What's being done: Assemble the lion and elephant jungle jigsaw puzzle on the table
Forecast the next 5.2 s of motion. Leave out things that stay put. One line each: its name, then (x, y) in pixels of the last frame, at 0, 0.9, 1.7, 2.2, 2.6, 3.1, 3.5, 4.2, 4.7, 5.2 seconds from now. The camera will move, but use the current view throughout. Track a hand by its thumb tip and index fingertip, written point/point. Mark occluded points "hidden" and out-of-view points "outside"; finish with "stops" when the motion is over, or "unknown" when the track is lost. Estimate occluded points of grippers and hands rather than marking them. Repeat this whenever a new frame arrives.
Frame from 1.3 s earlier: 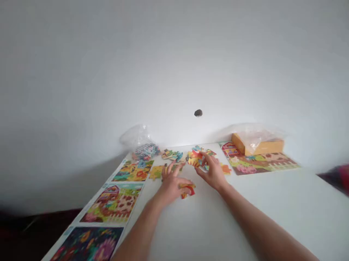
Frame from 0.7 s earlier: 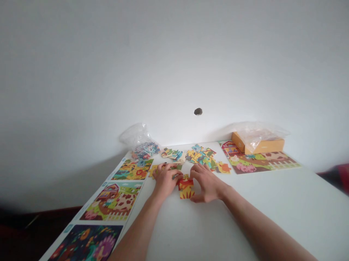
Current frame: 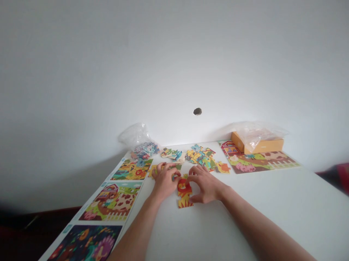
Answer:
joined lion and grass puzzle pieces: (184, 192) (184, 194) (184, 194) (184, 194) (184, 193) (184, 193) (185, 193) (187, 201) (186, 214) (186, 214)
left hand: (178, 177)/(179, 177) (182, 177)/(186, 177) (183, 180)/(187, 175) (181, 181)/(187, 175) (182, 183)/(187, 175) (178, 177)/(185, 170) (177, 178)/(185, 170) (180, 180)/(187, 176) (168, 173)/(163, 162) (176, 172)/(172, 159)
right hand: (190, 203)/(187, 185) (191, 205)/(186, 186) (190, 205)/(188, 188) (191, 205)/(189, 188) (190, 205)/(189, 189) (189, 198)/(183, 180) (190, 202)/(182, 186) (192, 207)/(184, 187) (190, 210)/(183, 197) (193, 174)/(190, 170)

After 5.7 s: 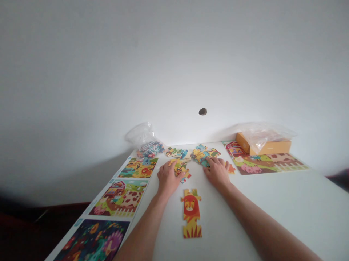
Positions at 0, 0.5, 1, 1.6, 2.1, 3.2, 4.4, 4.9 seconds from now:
pile of loose jungle puzzle pieces: (198, 158) (193, 161) (193, 161) (193, 162) (193, 161) (191, 160) stops
left hand: (182, 171)/(177, 162) (189, 178)/(191, 169) (180, 171)/(176, 162) (173, 166)/(169, 158) (176, 164)/(175, 161) (185, 173)/(187, 165) (182, 175)/(186, 168) (187, 175)/(184, 172)
right hand: (205, 167)/(205, 159) (198, 176)/(197, 159) (196, 178)/(193, 165) (197, 178)/(191, 169) (197, 180)/(188, 170) (203, 170)/(201, 161) (198, 176)/(198, 160) (199, 171)/(200, 163)

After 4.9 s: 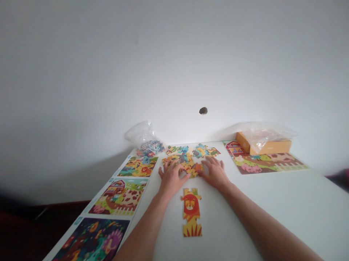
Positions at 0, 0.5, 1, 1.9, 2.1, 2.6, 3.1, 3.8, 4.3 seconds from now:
left hand: (187, 174)/(184, 171) (189, 176)/(190, 166) (175, 168)/(177, 164) (177, 176)/(187, 170) (178, 169)/(180, 164) (181, 171)/(186, 162) (188, 177)/(190, 166) (185, 173)/(186, 166) (182, 170)/(180, 163)
right hand: (199, 170)/(201, 162) (204, 164)/(208, 154) (202, 166)/(202, 161) (194, 174)/(193, 167) (202, 166)/(201, 163) (203, 169)/(199, 161) (203, 171)/(195, 160) (206, 165)/(203, 160) (204, 168)/(200, 161)

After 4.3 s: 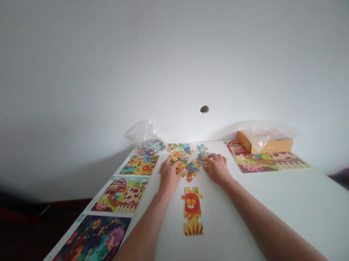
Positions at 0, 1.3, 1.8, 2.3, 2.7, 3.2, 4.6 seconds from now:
small lion puzzle piece: (190, 175) (189, 176) (194, 166) (194, 166) (194, 165) (194, 165) (201, 184)
left hand: (183, 169)/(181, 162) (181, 167)/(180, 162) (186, 172)/(192, 159) (189, 172)/(189, 157) (189, 172)/(189, 157) (189, 172)/(189, 158) (192, 185)/(192, 185)
right hand: (205, 166)/(201, 160) (192, 183)/(193, 178) (198, 173)/(199, 166) (199, 173)/(198, 163) (199, 173)/(196, 159) (199, 174)/(195, 160) (204, 176)/(204, 178)

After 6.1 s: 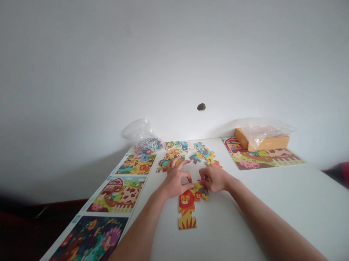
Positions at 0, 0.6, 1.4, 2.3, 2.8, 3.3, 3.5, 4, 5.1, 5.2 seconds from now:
joined lion and grass puzzle pieces: (187, 207) (187, 207) (187, 206) (187, 206) (186, 207) (184, 200) stops
small lion puzzle piece: (200, 192) (200, 193) (200, 193) (200, 193) (200, 193) (198, 188) stops
left hand: (191, 185)/(190, 185) (189, 181)/(190, 183) (188, 184)/(190, 185) (190, 185)/(191, 185) (190, 184)/(191, 185) (187, 179)/(191, 181) (187, 178)/(192, 180) (192, 185)/(194, 180) (182, 169)/(186, 159) (185, 170)/(184, 157)
right hand: (202, 182)/(205, 183) (200, 184)/(200, 182) (199, 187)/(196, 185) (199, 187)/(196, 185) (199, 186)/(195, 186) (202, 185)/(192, 186) (203, 181)/(195, 183) (205, 168)/(210, 162) (195, 175)/(189, 162) (194, 175)/(189, 166)

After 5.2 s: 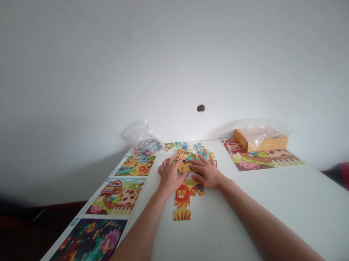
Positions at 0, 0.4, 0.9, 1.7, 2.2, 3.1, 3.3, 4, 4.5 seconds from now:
orange patterned puzzle piece: hidden (181, 166) (181, 166) (183, 165) (184, 164) (184, 167) (183, 166) (180, 165) (174, 165)
left hand: (185, 171)/(184, 159) (173, 172)/(177, 158) (181, 169)/(179, 158) (181, 171)/(182, 158) (181, 170)/(183, 158) (184, 171)/(181, 159) (183, 170)/(181, 159) (180, 168)/(181, 158) (173, 164)/(175, 159)
right hand: (194, 177)/(189, 167) (197, 171)/(194, 164) (197, 173)/(193, 165) (196, 174)/(192, 161) (199, 168)/(195, 158) (201, 179)/(189, 163) (201, 175)/(192, 159) (199, 177)/(191, 159) (199, 178)/(191, 158)

